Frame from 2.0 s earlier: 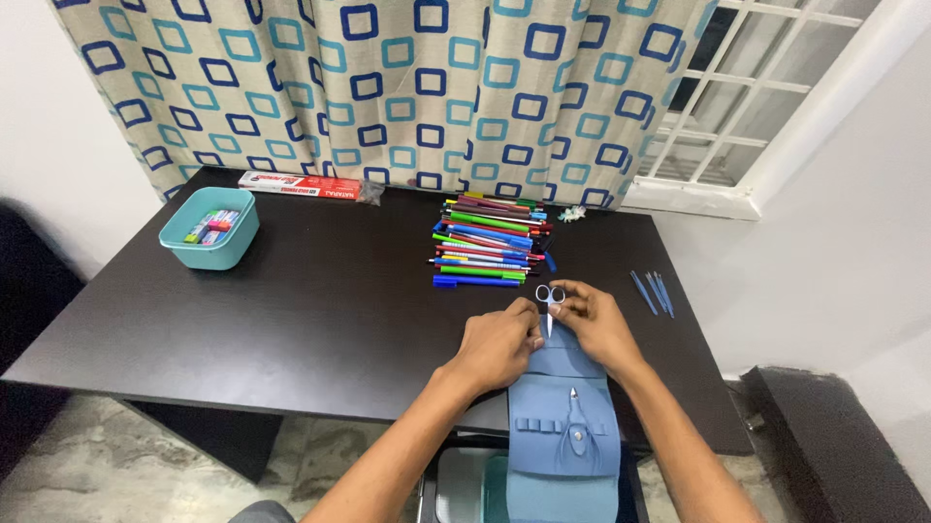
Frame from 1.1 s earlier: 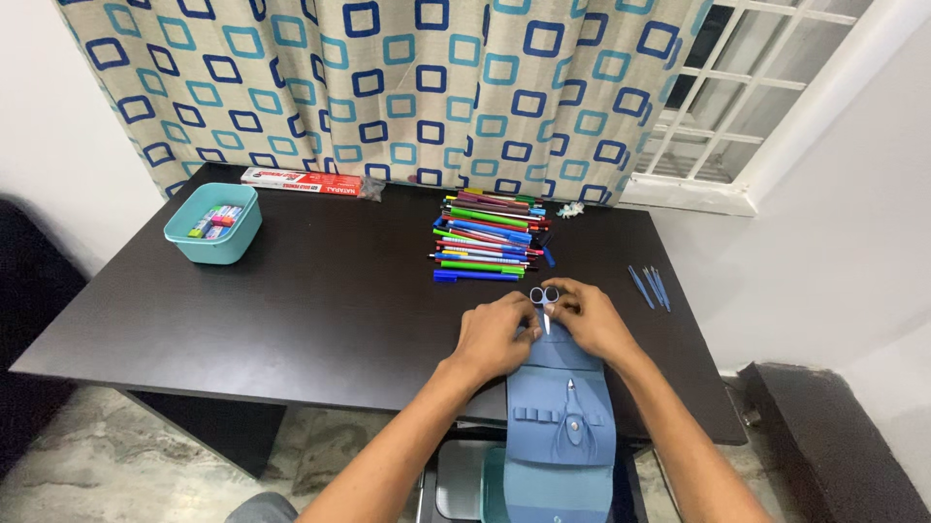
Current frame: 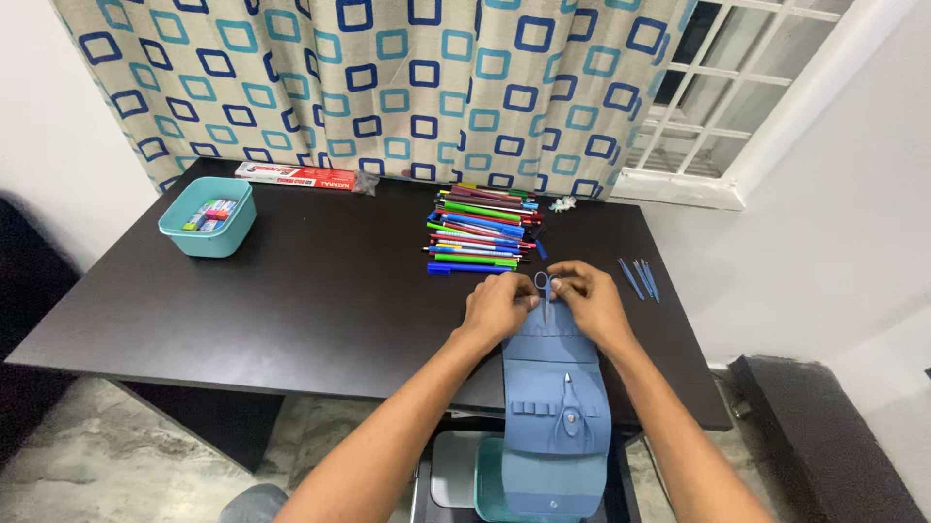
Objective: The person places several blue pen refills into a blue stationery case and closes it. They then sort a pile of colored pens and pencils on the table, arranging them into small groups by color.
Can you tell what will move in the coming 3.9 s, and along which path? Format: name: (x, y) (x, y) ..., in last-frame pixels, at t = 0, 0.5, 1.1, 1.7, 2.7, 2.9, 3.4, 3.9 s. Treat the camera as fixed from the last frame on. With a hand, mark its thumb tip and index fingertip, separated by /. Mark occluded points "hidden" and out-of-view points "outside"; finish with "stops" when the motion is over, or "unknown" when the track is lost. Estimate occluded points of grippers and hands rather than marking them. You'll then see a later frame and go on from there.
blue fold-out case: (554, 404) (555, 403) (553, 403) (548, 403) (536, 403) (531, 403) (527, 403) (523, 405)
small scissors: (544, 293) (545, 292) (541, 297) (542, 299) (537, 307) (536, 308) (536, 312) (533, 315)
left hand: (535, 300)/(532, 295) (533, 301)/(528, 296) (533, 303)/(527, 295) (529, 298)/(514, 283) (526, 299)/(509, 283) (524, 297)/(507, 281) (522, 298)/(506, 285) (525, 299)/(507, 290)
right hand: (552, 282)/(548, 271) (555, 283)/(553, 277) (549, 288)/(547, 281) (547, 289)/(543, 283) (551, 304)/(544, 297) (548, 305)/(540, 299) (548, 311)/(540, 305) (544, 313)/(537, 301)

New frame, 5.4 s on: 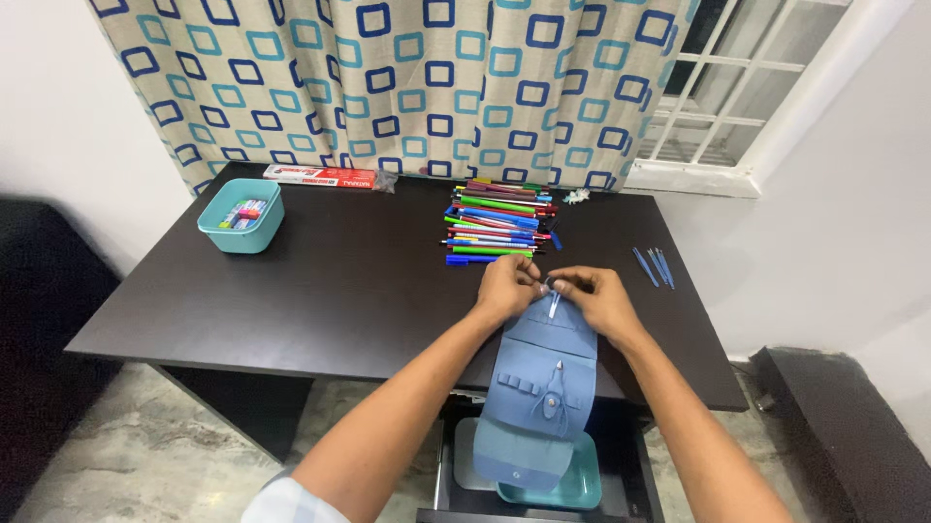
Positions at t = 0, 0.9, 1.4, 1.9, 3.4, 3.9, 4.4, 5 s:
blue fold-out case: (541, 385) (546, 417) (559, 508) (573, 484) (559, 323) stops
small scissors: (554, 296) (551, 293) (557, 282) (572, 297) (553, 305) (545, 307) (543, 321) (541, 336)
left hand: (546, 290)/(536, 277) (530, 298)/(527, 291) (551, 474)/(565, 425) (555, 519)/(565, 496) (527, 309)/(529, 292) stops
right hand: (556, 286)/(550, 276) (554, 281)/(553, 272) (562, 270)/(561, 259) (581, 284)/(584, 264) (558, 287)/(549, 275) (544, 294)/(539, 286) (547, 315)/(540, 301) (553, 327)/(542, 317)

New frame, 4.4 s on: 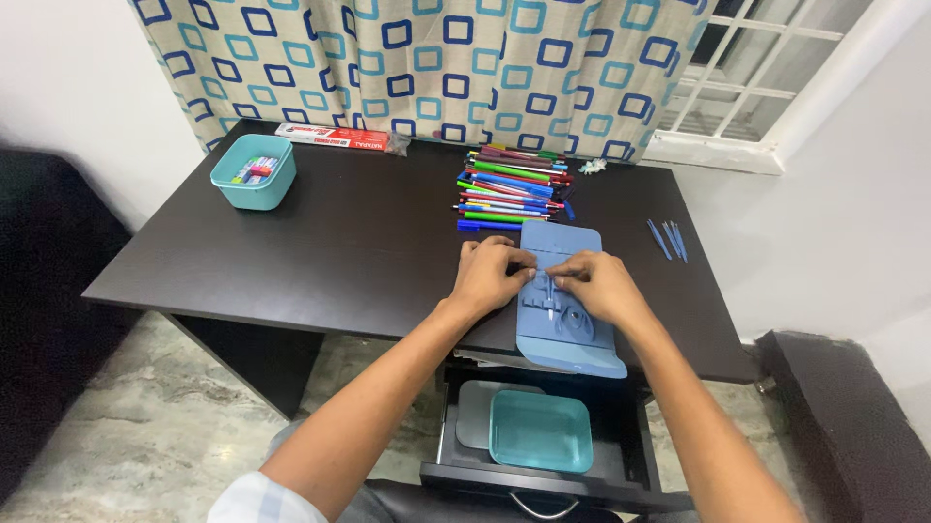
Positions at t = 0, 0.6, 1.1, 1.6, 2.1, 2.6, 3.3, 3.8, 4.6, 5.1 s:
flat blue tweezer-like tool: (658, 240) (658, 240) (658, 240) (658, 240) (637, 235) (650, 211) (586, 214) (560, 221) (562, 233) (564, 247)
left hand: (533, 275)/(534, 262) (532, 273)/(533, 260) (547, 247)/(548, 232) (568, 256)/(559, 240) (562, 251)/(555, 242) (558, 242)/(556, 227) (563, 249)/(557, 220) (544, 241)/(552, 217) (553, 242)/(552, 223) (554, 242)/(553, 225)
right hand: (555, 285)/(548, 271) (560, 296)/(550, 286) (687, 244)/(687, 232) (654, 238)/(662, 232) (647, 239)/(645, 231) (660, 225)/(658, 198) (587, 216)/(587, 191) (562, 221)/(563, 198) (566, 228)/(563, 212) (566, 230)/(563, 221)

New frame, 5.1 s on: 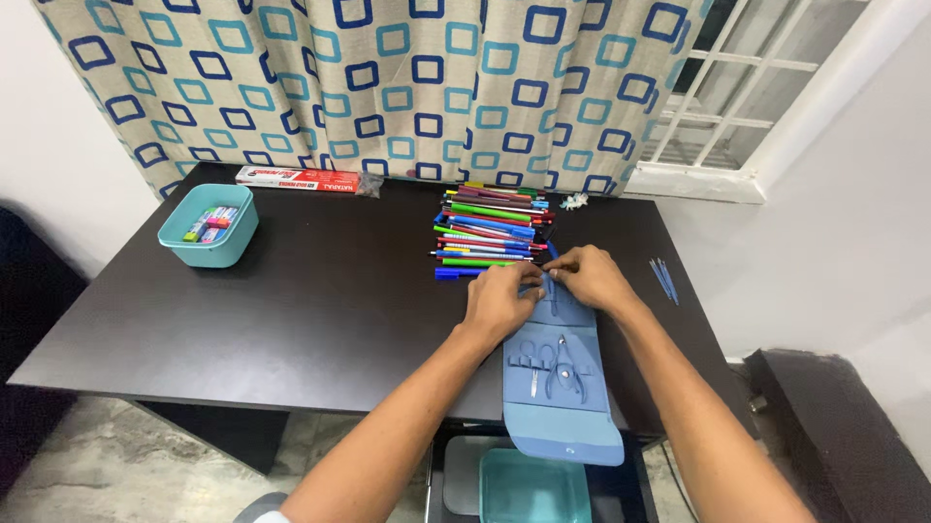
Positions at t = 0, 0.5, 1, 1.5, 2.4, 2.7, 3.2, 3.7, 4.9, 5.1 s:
thin blue metal-tipped tool: hidden hidden hidden (675, 286) (681, 283) (692, 289) (671, 294) (673, 263) (540, 279) (533, 279)
left hand: (541, 292)/(539, 274) (542, 289)/(540, 272) (547, 286)/(543, 273) (634, 295)/(634, 280) (636, 308)/(632, 284) (637, 307)/(633, 284) (634, 306)/(630, 284) (646, 297)/(645, 273) (506, 301)/(513, 293) (504, 301)/(511, 291)
right hand: (553, 274)/(549, 264) (558, 282)/(553, 271) (607, 283)/(601, 263) (684, 297)/(691, 286) (667, 288)/(690, 282) (670, 289)/(687, 289) (668, 295)/(669, 304) (688, 284)/(688, 286) (545, 265)/(545, 268) (537, 263)/(538, 266)

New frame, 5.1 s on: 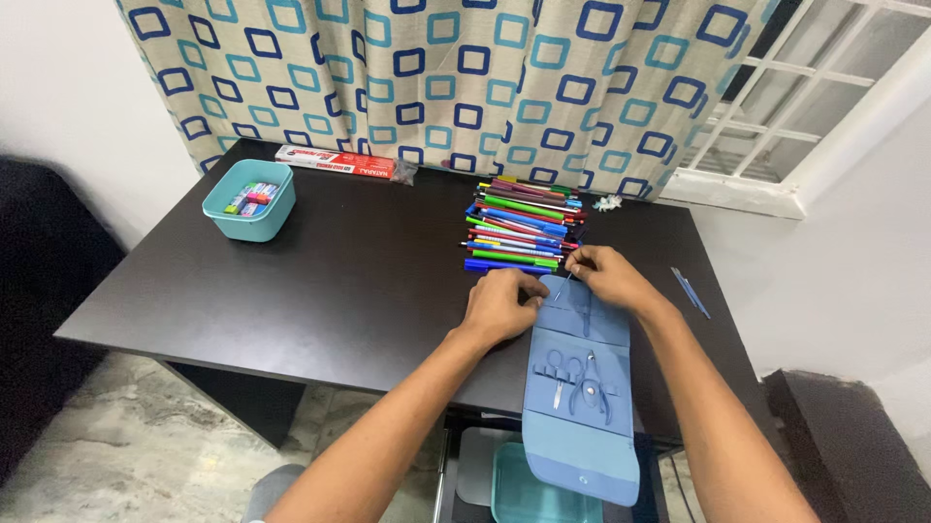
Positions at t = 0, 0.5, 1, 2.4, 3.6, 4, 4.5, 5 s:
thin blue metal-tipped tool: (566, 283) (564, 286) (560, 304) hidden (559, 318) stops
slim blue metal-tipped tool: (685, 288) (685, 288) (685, 288) (703, 306) (577, 273) (565, 275) (559, 280) (555, 287)
left hand: (537, 304)/(545, 294) (540, 304)/(545, 295) (543, 304)/(545, 296) (673, 331)/(659, 286) (556, 334)/(545, 296) (559, 340)/(544, 295) (548, 331)/(541, 288) (536, 305)/(542, 289)
right hand: (570, 268)/(571, 271) (567, 274)/(564, 269) (565, 287)/(566, 279) (715, 319)/(718, 324) (599, 258)/(595, 260) (572, 263)/(570, 261) (566, 261)/(566, 247) (558, 271)/(559, 263)

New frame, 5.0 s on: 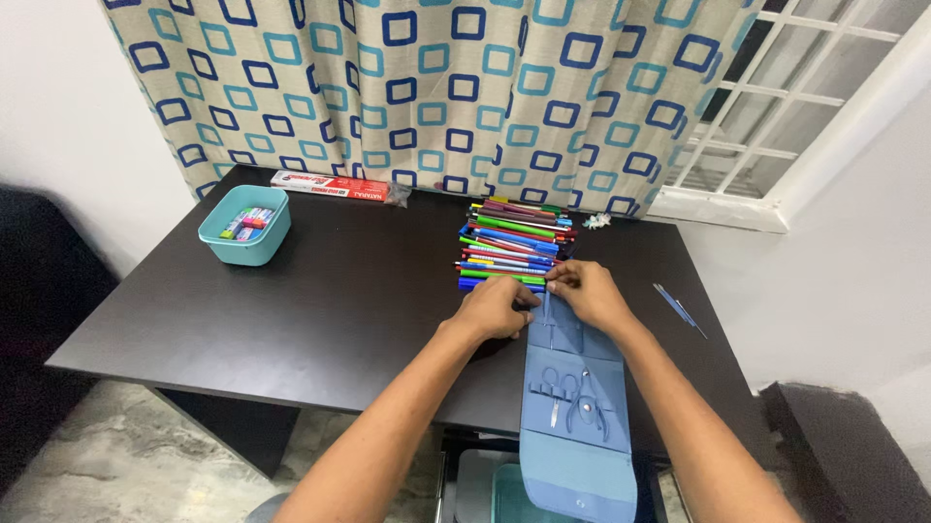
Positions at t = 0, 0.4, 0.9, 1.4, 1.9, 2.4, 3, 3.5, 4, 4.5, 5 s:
slim blue metal-tipped tool: (547, 302) (544, 312) (543, 323) (543, 323) (543, 323) (543, 323) hidden hidden hidden hidden hidden
thin blue scoop-tipped pick: (692, 321) (692, 321) (692, 321) (692, 321) (697, 328) (712, 318) (687, 281) (589, 297) (552, 329) stops
left hand: (529, 320)/(535, 304) (528, 319)/(535, 301) (536, 309)/(541, 294) (661, 324)/(661, 314) (661, 331)/(656, 316) (665, 330)/(658, 321) (569, 309)/(565, 300) (554, 313)/(550, 301) (552, 315)/(548, 299) (558, 321)/(547, 308) (561, 322)/(550, 307)
right hand: (550, 287)/(550, 279) (552, 296)/(549, 292) (619, 301)/(613, 292) (698, 326)/(706, 317) (702, 336)/(716, 335) (722, 335)/(726, 335) (697, 303)/(698, 294) (607, 292)/(597, 288) (594, 283)/(577, 280) (675, 303)/(679, 295) (678, 311)/(679, 311)

